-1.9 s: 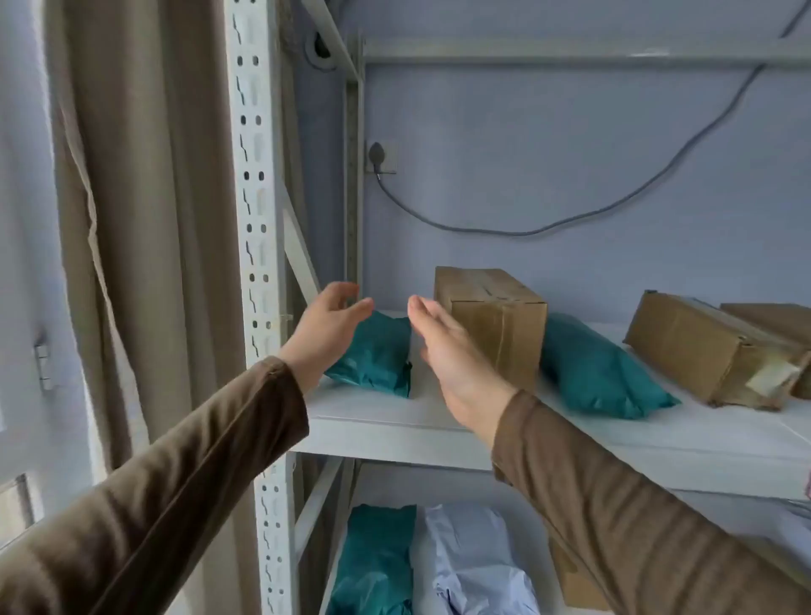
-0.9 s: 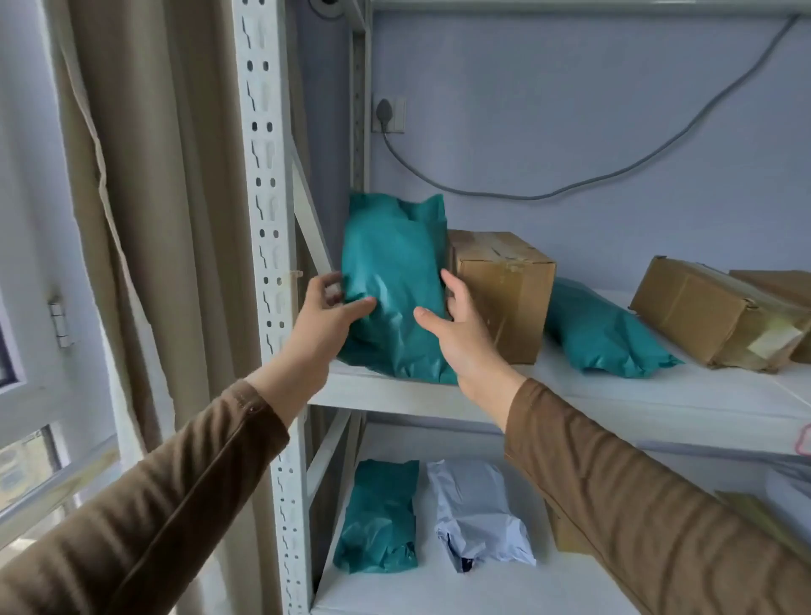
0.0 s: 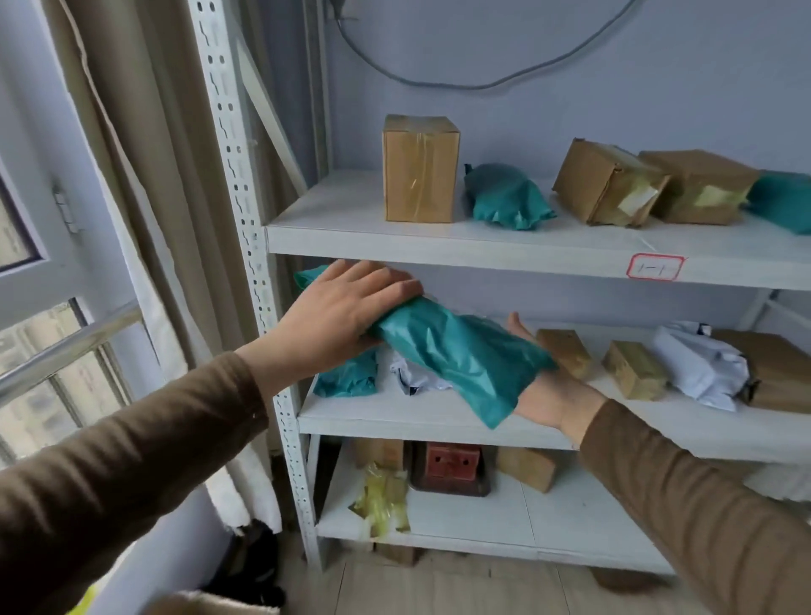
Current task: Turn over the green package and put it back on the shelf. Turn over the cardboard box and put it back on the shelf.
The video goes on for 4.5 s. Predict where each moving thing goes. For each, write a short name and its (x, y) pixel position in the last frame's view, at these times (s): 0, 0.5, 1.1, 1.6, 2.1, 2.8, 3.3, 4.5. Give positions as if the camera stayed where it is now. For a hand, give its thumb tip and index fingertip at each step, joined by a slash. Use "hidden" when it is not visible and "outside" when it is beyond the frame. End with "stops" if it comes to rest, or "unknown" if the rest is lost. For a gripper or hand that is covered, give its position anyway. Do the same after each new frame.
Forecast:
green plastic mailer package: (441, 342) (401, 285) (336, 192) (332, 180) stops
large cardboard box with 09 sticker: (421, 169) (421, 169) (421, 169) (421, 169) (421, 169) (427, 148) (477, 318) (431, 343)
left hand: (392, 331)/(416, 285) (350, 319)/(306, 272) (326, 215)/(312, 200) (328, 197)/(316, 190) (364, 127)/(350, 122) (397, 156)/(388, 140) (430, 359)/(455, 326) (407, 349)/(413, 331)
right hand: (501, 313)/(456, 334) (440, 339)/(442, 297) (350, 206)/(353, 202) (343, 191)/(344, 182) (417, 128)/(412, 117) (455, 152)/(463, 161) (547, 366)/(524, 354) (507, 388)/(492, 345)

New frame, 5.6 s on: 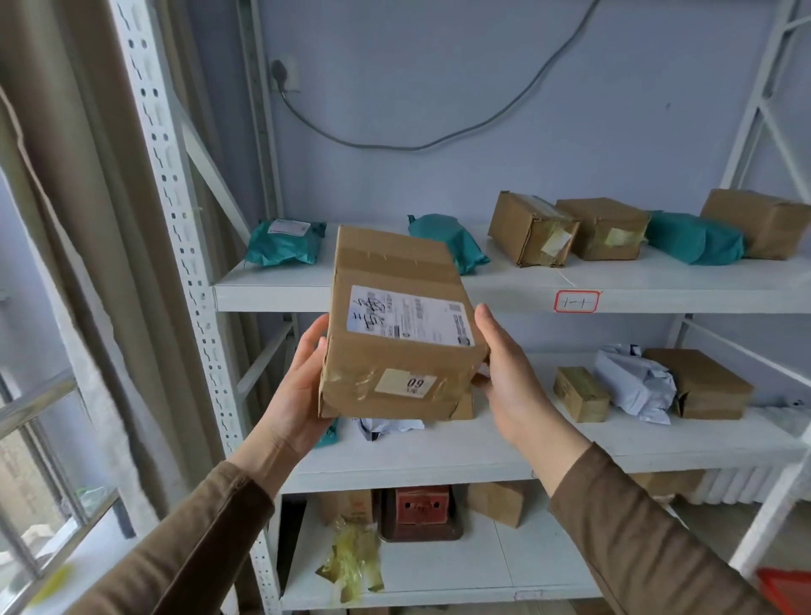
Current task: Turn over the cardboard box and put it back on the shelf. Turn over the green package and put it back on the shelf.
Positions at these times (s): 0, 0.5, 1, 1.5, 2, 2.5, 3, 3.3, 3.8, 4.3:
large cardboard box with 09 sticker: (399, 323) (387, 245) (372, 230) stops
green plastic mailer package: (451, 238) (451, 238) (451, 238) (451, 238) (445, 242) (514, 294) (593, 423) (581, 420) (597, 474) (575, 442)
left hand: (334, 343)/(340, 320) (355, 204)/(365, 221) (356, 224)/(339, 218) (406, 190)/(387, 149) (448, 231)/(432, 221) (491, 277)/(473, 283) (578, 401)/(576, 409) (594, 411)/(573, 402) (555, 447)/(558, 411) (527, 422)/(524, 369)
right hand: (474, 304)/(448, 325) (430, 220)/(432, 232) (398, 199)/(403, 208) (460, 201)/(466, 195) (463, 255)/(476, 239) (559, 328)/(543, 287) (661, 438)/(627, 401) (674, 411)/(629, 409) (699, 400)/(631, 425) (642, 488)/(611, 447)

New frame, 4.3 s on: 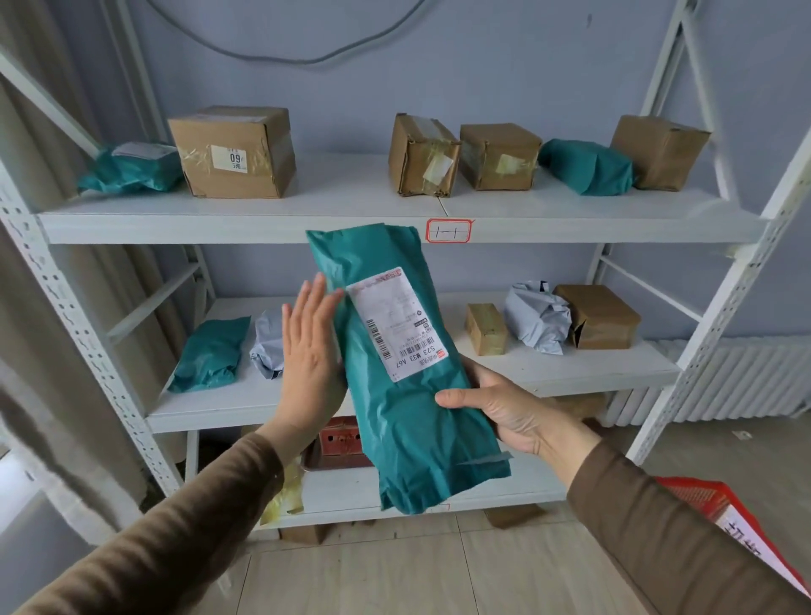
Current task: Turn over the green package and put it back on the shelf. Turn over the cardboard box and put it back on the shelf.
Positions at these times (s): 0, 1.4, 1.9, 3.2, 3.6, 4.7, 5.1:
green plastic mailer package: (405, 365) (348, 170) stops
long worn taped cardboard box: (423, 155) (423, 155) (424, 156) (555, 310) (566, 316) (528, 292) (514, 189)
left hand: (353, 347)/(339, 292) (346, 170)/(328, 170) (422, 123)/(409, 134) (604, 303)/(551, 279) (608, 326)/(558, 312) (572, 301)/(533, 277) (547, 188)/(511, 203)
right hand: (435, 402)/(425, 367) (376, 179)/(379, 171) (445, 138)/(459, 145) (633, 300)/(578, 320) (648, 340)/(610, 335) (604, 333)/(590, 300) (572, 195)/(555, 207)

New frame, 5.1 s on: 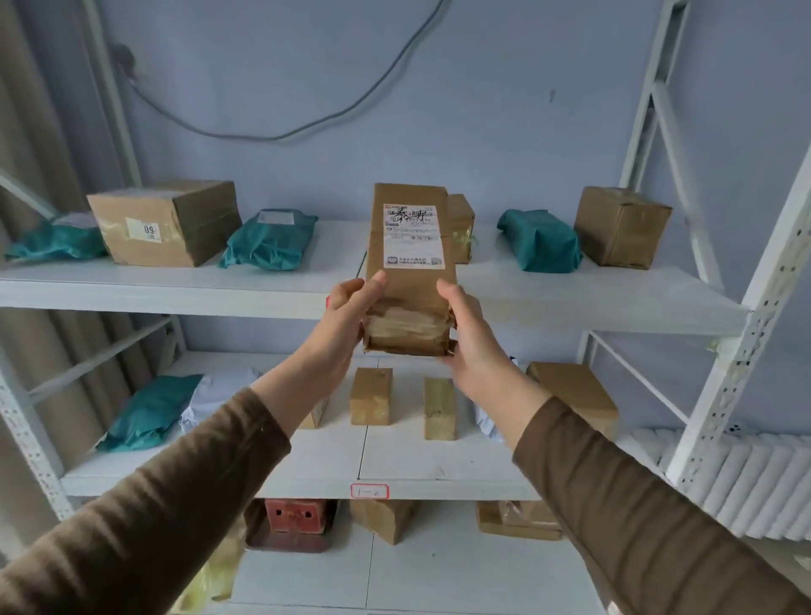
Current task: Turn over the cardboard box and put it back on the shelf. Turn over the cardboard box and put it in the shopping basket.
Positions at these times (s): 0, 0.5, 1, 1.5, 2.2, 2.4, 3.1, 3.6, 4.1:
long worn taped cardboard box: (409, 268) (366, 229) (362, 230) stops
small cardboard box with yellowish tape: (460, 227) (460, 227) (460, 227) (441, 229) (471, 237) (505, 293) (576, 425) (547, 411) (557, 444)
left hand: (387, 278)/(378, 287) (352, 211)/(361, 223) (344, 198)/(337, 210) (421, 192)/(407, 187) (425, 248)/(434, 253) (457, 318)/(466, 325) (610, 480)/(610, 436) (530, 458)/(537, 456) (511, 436)/(556, 449)
right hand: (433, 284)/(436, 293) (376, 214)/(372, 233) (371, 217)/(378, 221) (464, 207)/(483, 203) (513, 253)/(522, 268) (568, 333)/(558, 317) (683, 472)/(620, 462) (628, 501)/(654, 417) (642, 502)/(663, 434)

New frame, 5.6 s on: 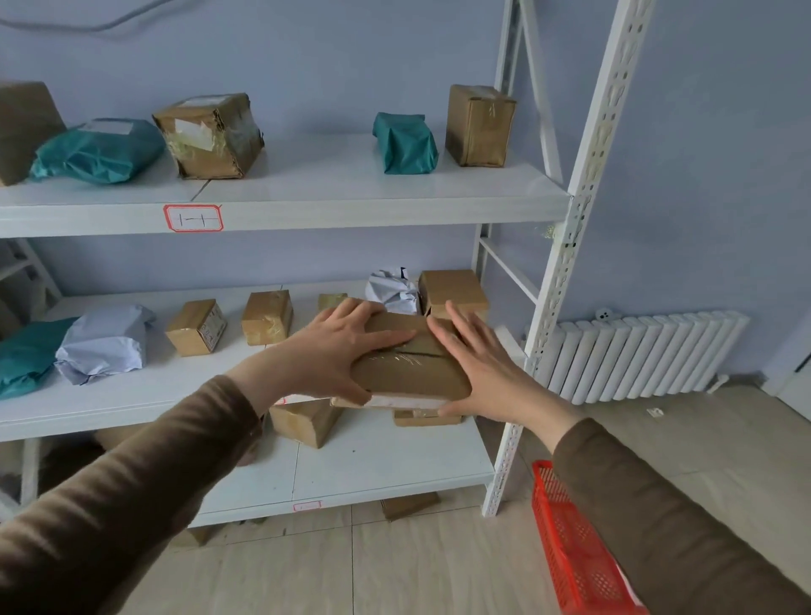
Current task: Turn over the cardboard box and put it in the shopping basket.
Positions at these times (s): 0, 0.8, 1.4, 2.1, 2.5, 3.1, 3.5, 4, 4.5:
small cardboard box with yellowish tape: (405, 361) (507, 341) (587, 379) (679, 403) (651, 422) (606, 499) (571, 517) (562, 522) (566, 524)
left hand: (370, 392)/(415, 324) (483, 360)/(472, 348) (563, 391)/(562, 386) (669, 416)/(666, 412) (648, 439)/(634, 436) (611, 507)/(597, 514) (571, 533)/(566, 534) (561, 540)/(555, 537) (568, 542)/(559, 540)
right hand: (435, 412)/(432, 314) (527, 366)/(524, 366) (621, 400)/(608, 405) (716, 419)/(702, 432) (686, 440)/(677, 441) (630, 508)/(626, 509) (593, 529)/(589, 528) (585, 539)/(580, 536) (590, 533)/(585, 533)

